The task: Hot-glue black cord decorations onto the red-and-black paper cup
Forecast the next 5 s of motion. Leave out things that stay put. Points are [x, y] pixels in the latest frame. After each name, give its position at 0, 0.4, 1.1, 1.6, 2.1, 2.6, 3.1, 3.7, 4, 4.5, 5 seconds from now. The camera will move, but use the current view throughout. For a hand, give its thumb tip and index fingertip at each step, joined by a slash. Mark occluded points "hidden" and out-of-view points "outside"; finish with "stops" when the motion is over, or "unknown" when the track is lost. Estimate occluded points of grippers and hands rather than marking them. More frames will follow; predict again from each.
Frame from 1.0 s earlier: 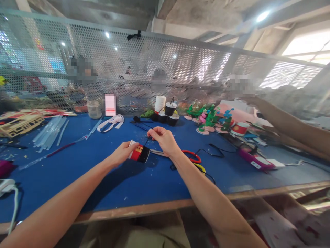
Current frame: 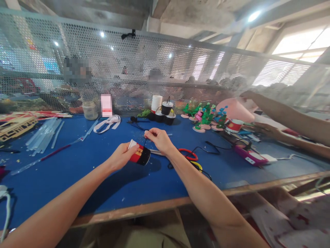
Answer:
red-and-black paper cup: [140, 154] [140, 153] [136, 150] [132, 149] [130, 148] [132, 145] [129, 143] [130, 139] [128, 141] [133, 142] [131, 142]
blue hot glue gun: [155, 134] [155, 134] [155, 134] [155, 134] [155, 134] [155, 134] [155, 134] [161, 116] [154, 119] [150, 128] [143, 132]
black cord: [144, 136] [143, 136] [134, 126] stops
left hand: [140, 145]/[138, 152] [139, 146]/[139, 153] [136, 143]/[137, 150] [132, 143]/[132, 152] [130, 141]/[129, 152] [131, 136]/[133, 145] [128, 135]/[129, 144] [131, 143]/[131, 147] [131, 135]/[132, 143] [132, 137]/[132, 146] [135, 138]/[137, 144]
right hand: [144, 131]/[146, 137] [142, 135]/[144, 140] [150, 129]/[147, 135] [148, 135]/[144, 139] [148, 149]/[144, 151] [154, 144]/[150, 145] [161, 138]/[164, 136] [159, 125]/[162, 126] [152, 128]/[150, 128] [144, 133]/[142, 134] [138, 136]/[135, 135]

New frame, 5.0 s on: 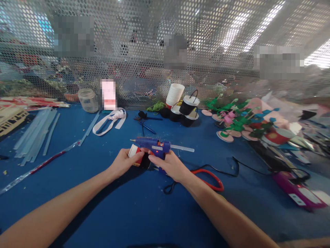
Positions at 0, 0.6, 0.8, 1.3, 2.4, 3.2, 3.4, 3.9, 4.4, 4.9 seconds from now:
red-and-black paper cup: [138, 156] [141, 161] [143, 164] [144, 169] [135, 154] stops
blue hot glue gun: [155, 147] [162, 145] [160, 143] [159, 143] [163, 162] [161, 168] [161, 167] [162, 168] [163, 161] [164, 159]
left hand: [144, 152]/[145, 158] [144, 161]/[138, 169] [145, 164]/[137, 172] [147, 170]/[137, 175] [137, 151]/[130, 160] [138, 151]/[130, 159] [138, 150]/[130, 159] [138, 151]/[130, 160] [137, 154]/[127, 161] [136, 155]/[127, 162]
right hand: [149, 156]/[143, 151] [154, 152]/[150, 151] [153, 150]/[148, 147] [151, 150]/[147, 147] [159, 168]/[163, 171] [158, 173]/[164, 177] [159, 173]/[164, 177] [159, 172]/[164, 177] [158, 168]/[162, 171] [159, 167]/[162, 172]

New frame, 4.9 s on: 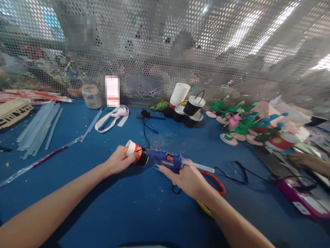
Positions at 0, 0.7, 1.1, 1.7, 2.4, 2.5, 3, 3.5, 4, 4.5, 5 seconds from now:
red-and-black paper cup: [137, 153] [137, 153] [137, 153] [137, 152] [137, 152] [138, 153] [137, 152] [141, 156] [141, 161] stops
blue hot glue gun: [168, 159] [168, 158] [166, 164] [162, 170] [181, 134] [179, 134] [179, 139] stops
black cord: [145, 133] [145, 133] [145, 133] [145, 133] [145, 133] [145, 133] [145, 133] [146, 136] [154, 136] [155, 138] [152, 138]
left hand: [138, 154]/[128, 161] [138, 155]/[130, 161] [138, 154]/[129, 161] [138, 151]/[129, 158] [137, 154]/[128, 161] [137, 155]/[128, 162] [137, 154]/[130, 162] [139, 157]/[131, 166] [143, 155]/[137, 162] [145, 155]/[137, 163] [145, 160]/[135, 168]
right hand: [161, 167]/[164, 172] [161, 167]/[164, 171] [160, 171]/[163, 172] [159, 175]/[164, 180] [176, 135]/[180, 141] [173, 134]/[178, 141] [161, 137]/[162, 151] [145, 146]/[142, 146] [150, 141]/[149, 141] [152, 138]/[151, 142] [148, 141]/[149, 146]

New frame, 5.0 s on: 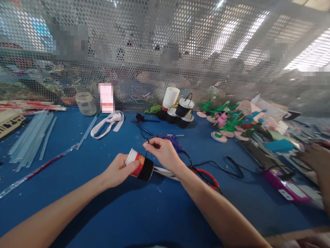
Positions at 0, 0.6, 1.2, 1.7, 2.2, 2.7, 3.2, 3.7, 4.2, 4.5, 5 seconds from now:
red-and-black paper cup: [140, 165] [140, 165] [140, 166] [138, 158] [136, 159] [136, 162] [136, 157] [133, 156] stops
blue hot glue gun: [172, 140] [172, 140] [172, 140] [172, 140] [172, 140] [172, 140] [169, 137] [168, 138] [158, 156] [157, 158] [155, 162]
black cord: [146, 141] [144, 143] [142, 142] [135, 134] stops
left hand: [141, 162]/[133, 171] [139, 165]/[127, 174] [140, 166]/[126, 176] [138, 159]/[133, 167] [140, 152]/[137, 160] [139, 155]/[134, 164] [137, 154]/[130, 163] [135, 150]/[130, 159] [134, 148]/[129, 158] stops
right hand: [144, 144]/[145, 149] [141, 149]/[143, 154] [140, 151]/[141, 156] [146, 151]/[140, 156] [139, 166]/[139, 151] [156, 145]/[151, 142] [173, 144]/[173, 140] [166, 150]/[164, 146] [158, 164]/[160, 167] [159, 165]/[160, 168] [160, 167]/[161, 170]

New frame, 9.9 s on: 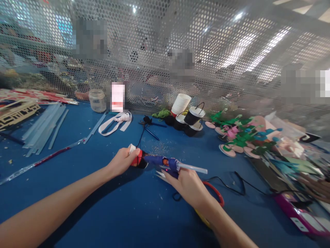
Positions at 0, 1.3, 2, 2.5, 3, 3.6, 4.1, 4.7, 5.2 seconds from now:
red-and-black paper cup: [138, 157] [138, 157] [138, 156] [138, 156] [138, 156] [139, 157] [140, 156] [144, 162] [142, 163]
blue hot glue gun: [164, 163] [163, 166] [158, 171] [158, 171] [161, 169] [176, 150] [169, 141] [177, 147] hidden
black cord: [142, 135] [142, 135] [142, 135] [142, 135] [142, 135] [142, 135] [142, 135] [149, 140] [154, 142]
left hand: [140, 149]/[133, 161] [139, 148]/[133, 160] [139, 148]/[133, 159] [139, 148]/[133, 159] [139, 148]/[134, 159] [139, 149]/[134, 159] [140, 154]/[129, 163] [145, 156]/[137, 166] [145, 151]/[139, 161]
right hand: [166, 169]/[165, 170] [165, 172]/[164, 173] [164, 175]/[166, 180] [164, 175]/[166, 180] [165, 174]/[165, 177] [171, 156]/[174, 158] [167, 141]/[173, 148] [146, 143]/[146, 147] [154, 139]/[154, 146]

